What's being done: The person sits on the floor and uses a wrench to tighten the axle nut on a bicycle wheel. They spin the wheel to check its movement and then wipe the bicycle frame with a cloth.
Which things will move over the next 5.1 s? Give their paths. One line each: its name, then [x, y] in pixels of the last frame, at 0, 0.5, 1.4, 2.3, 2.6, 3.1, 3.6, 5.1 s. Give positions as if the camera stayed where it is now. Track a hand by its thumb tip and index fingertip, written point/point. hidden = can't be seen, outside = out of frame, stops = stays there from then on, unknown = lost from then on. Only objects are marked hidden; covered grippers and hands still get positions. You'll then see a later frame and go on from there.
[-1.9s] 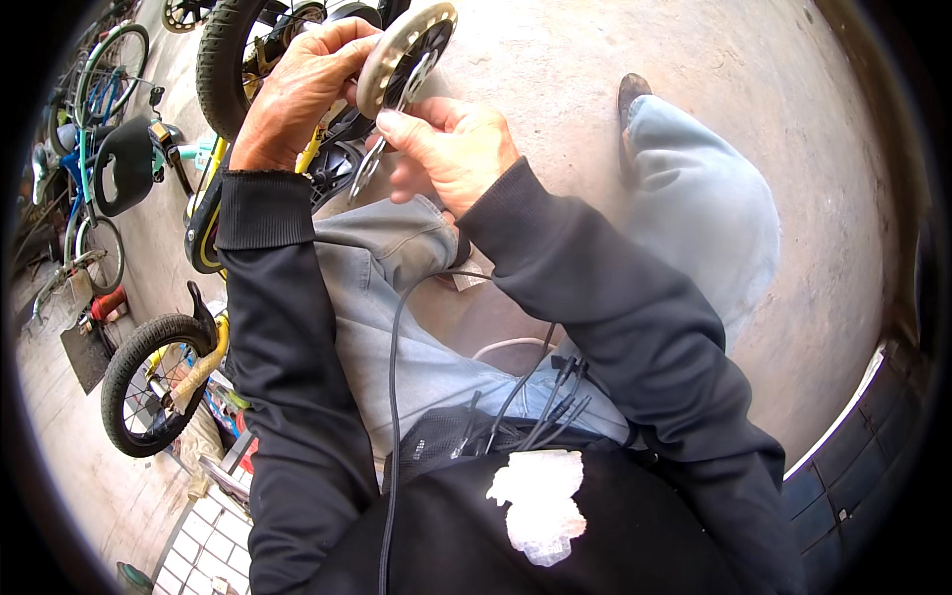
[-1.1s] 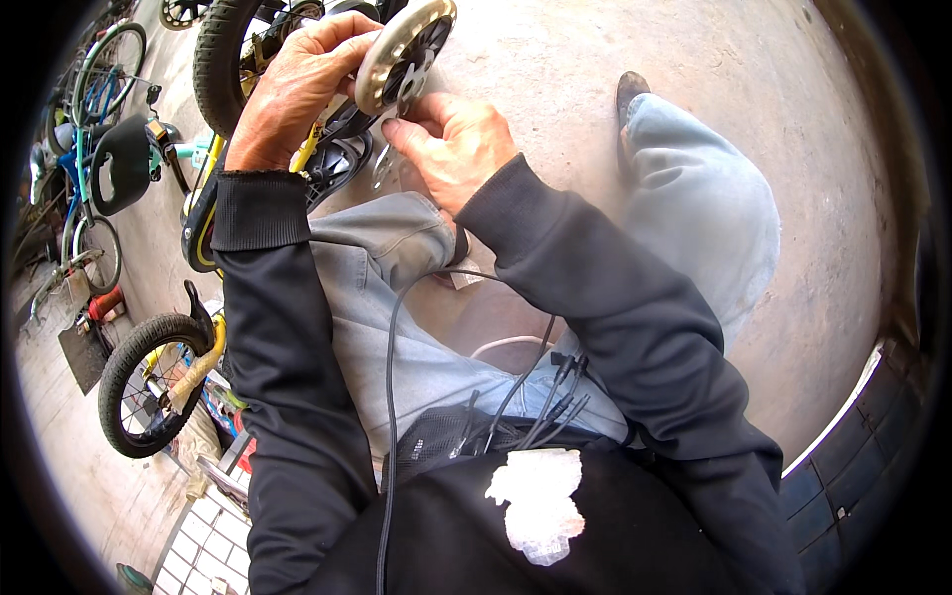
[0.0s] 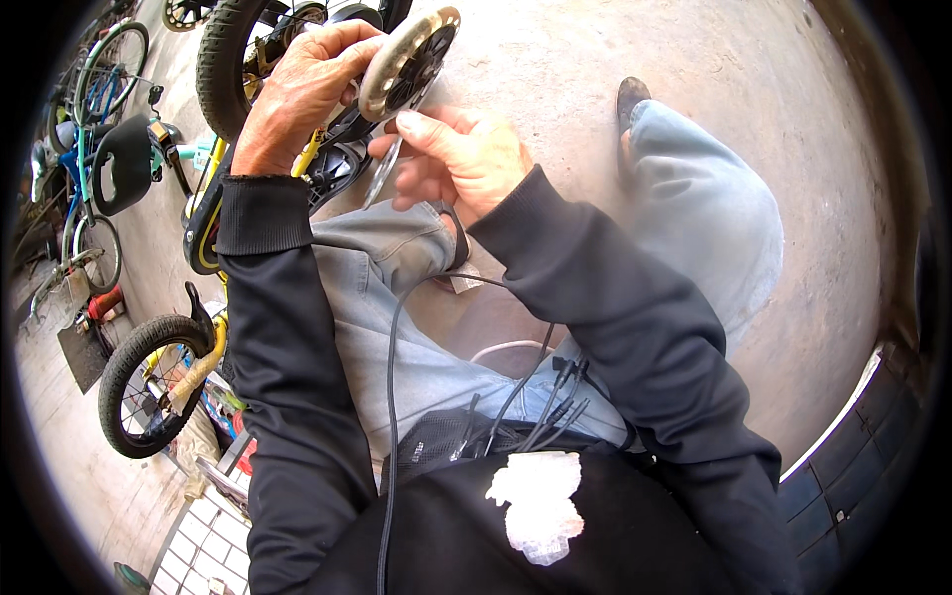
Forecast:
flat metal multi-hole wrench: [399, 137] [393, 128] [390, 131] [453, 97] [407, 133] [392, 127] [379, 97] [402, 121]
right hand: [409, 113]/[387, 131] [395, 110]/[386, 135] [393, 114]/[388, 145] [444, 107]/[451, 90] [415, 105]/[405, 126] [394, 113]/[385, 142] [402, 75]/[377, 119] [397, 127]/[414, 128]

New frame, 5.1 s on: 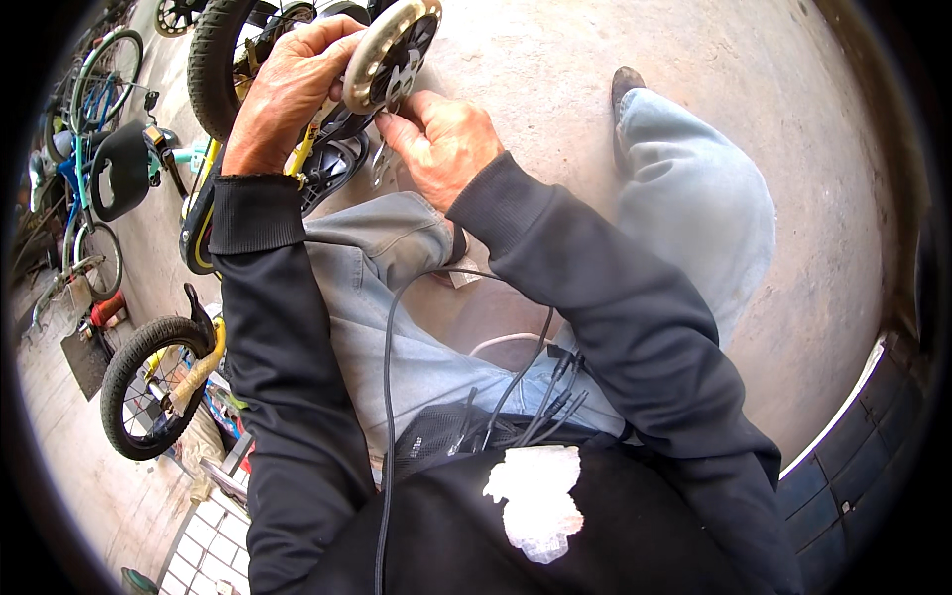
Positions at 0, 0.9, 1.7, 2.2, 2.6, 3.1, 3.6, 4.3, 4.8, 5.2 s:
flat metal multi-hole wrench: [390, 116] [428, 98] [397, 115] [420, 92] [432, 111] [384, 121] [377, 126] [376, 117] [381, 126] [376, 116]
right hand: [384, 122]/[402, 123] [425, 106]/[437, 83] [389, 125]/[409, 120] [418, 102]/[432, 84] [425, 122]/[431, 119] [383, 109]/[382, 132] [372, 116]/[380, 138] [382, 96]/[378, 139] [381, 101]/[376, 147] [386, 86]/[372, 133]

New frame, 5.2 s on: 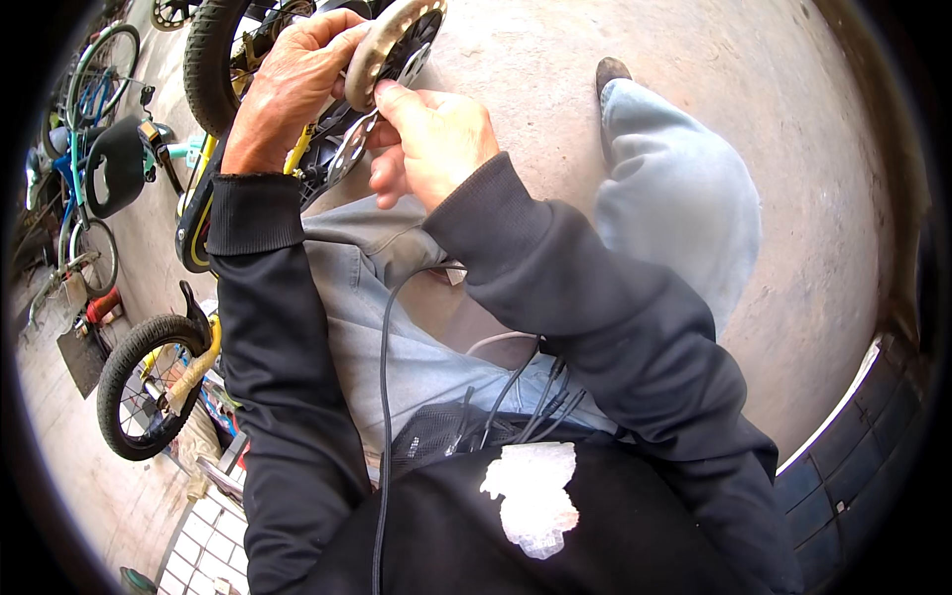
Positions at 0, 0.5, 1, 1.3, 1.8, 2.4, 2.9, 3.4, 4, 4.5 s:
flat metal multi-hole wrench: [376, 113] [379, 112] [379, 115] [384, 116] [378, 112] [382, 117] [386, 119] [415, 90] [436, 90] [382, 117]
right hand: [387, 82]/[371, 131] [385, 86]/[384, 134] [382, 96]/[384, 138] [380, 112]/[388, 129] [387, 92]/[383, 143] [377, 108]/[383, 130] [379, 116]/[398, 122] [403, 106]/[432, 96] [425, 106]/[435, 101] [378, 102]/[376, 138]

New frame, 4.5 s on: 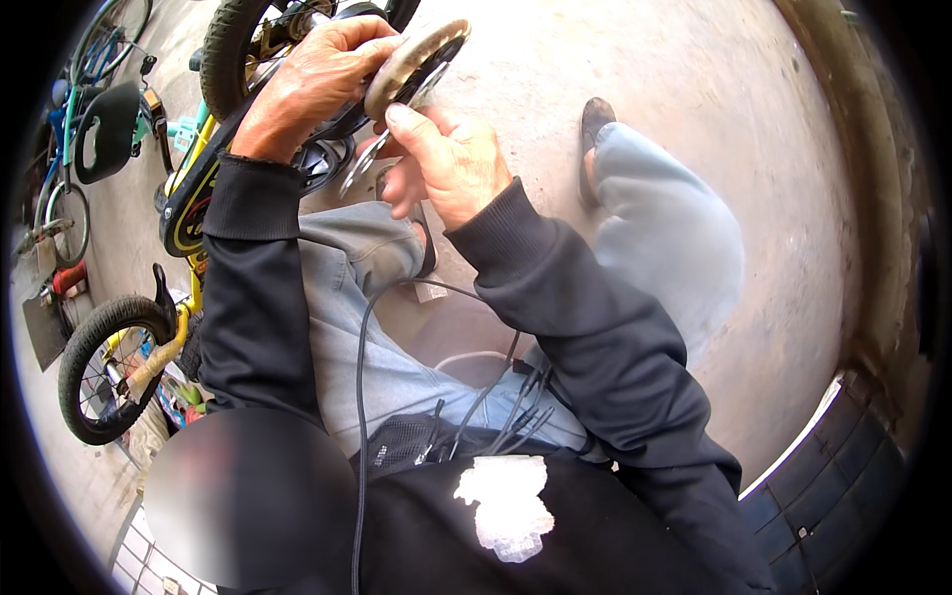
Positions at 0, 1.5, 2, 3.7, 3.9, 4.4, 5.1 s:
flat metal multi-hole wrench: [394, 126] [428, 103] [431, 115] [401, 132] [392, 133] [392, 136] [419, 108]
right hand: [395, 111]/[383, 146] [426, 112]/[439, 89] [422, 134]/[433, 127] [396, 139]/[400, 133] [391, 132]/[391, 137] [397, 117]/[385, 146] [447, 70]/[404, 92]

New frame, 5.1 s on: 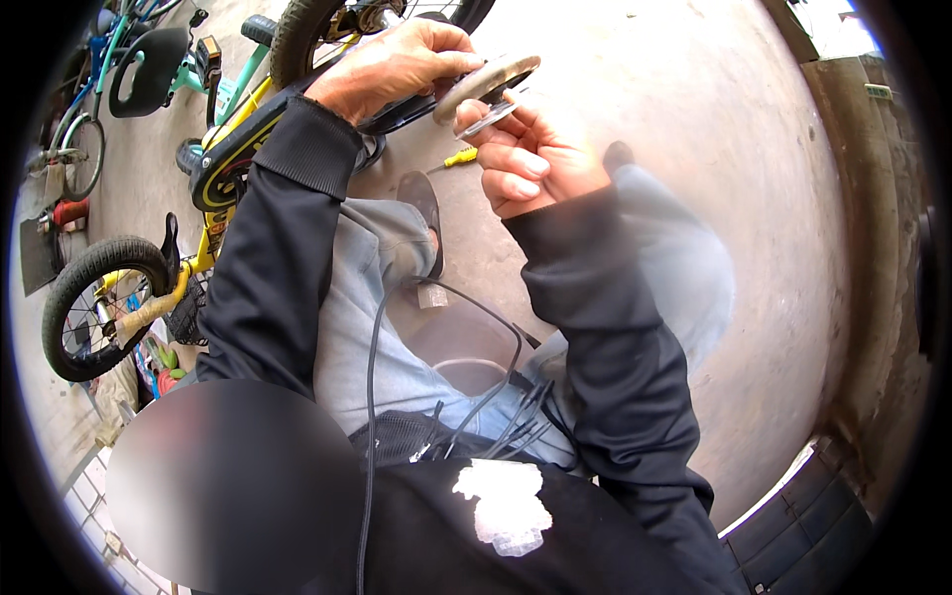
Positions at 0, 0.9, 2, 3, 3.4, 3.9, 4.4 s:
flat metal multi-hole wrench: [491, 116] [478, 130] [469, 118] [453, 125] [445, 129] stops
left hand: [482, 62]/[478, 76] [474, 51]/[471, 66] [467, 50]/[472, 59] [472, 41]/[474, 53] [532, 21]/[537, 44] [542, 39]/[547, 47] [526, 45]/[544, 48]
right hand: [522, 88]/[482, 98] [469, 147]/[478, 147] [453, 131]/[470, 127] [437, 139]/[443, 127] [432, 139]/[444, 136] [434, 133]/[442, 135] [434, 132]/[434, 140]

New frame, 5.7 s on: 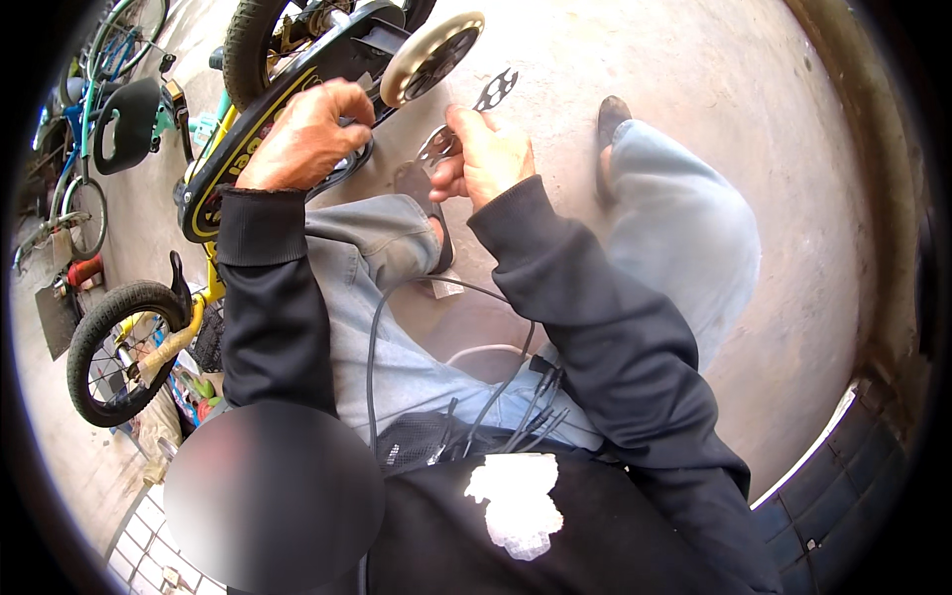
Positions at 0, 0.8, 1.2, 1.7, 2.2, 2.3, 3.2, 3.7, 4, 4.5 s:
flat metal multi-hole wrench: [467, 118] [448, 106] [434, 104] [441, 98] [440, 96] [437, 96] [432, 91] [445, 83] [489, 93] [544, 70]
left hand: [366, 120]/[369, 114] [373, 35]/[391, 28] [408, 27]/[424, 19] [410, 33]/[421, 26] [418, 32]/[425, 37] [421, 33]/[428, 38] [466, 18]/[477, 10] [456, 24]/[463, 13] [456, 36]/[450, 24] [400, 107]/[376, 77]
right hand: [454, 108]/[443, 134] [425, 123]/[437, 130] [419, 125]/[437, 117] [433, 113]/[452, 103] [424, 111]/[444, 103] [422, 112]/[441, 104] [421, 113]/[433, 100] [436, 106]/[453, 96] [476, 85]/[470, 102] [533, 54]/[515, 76]

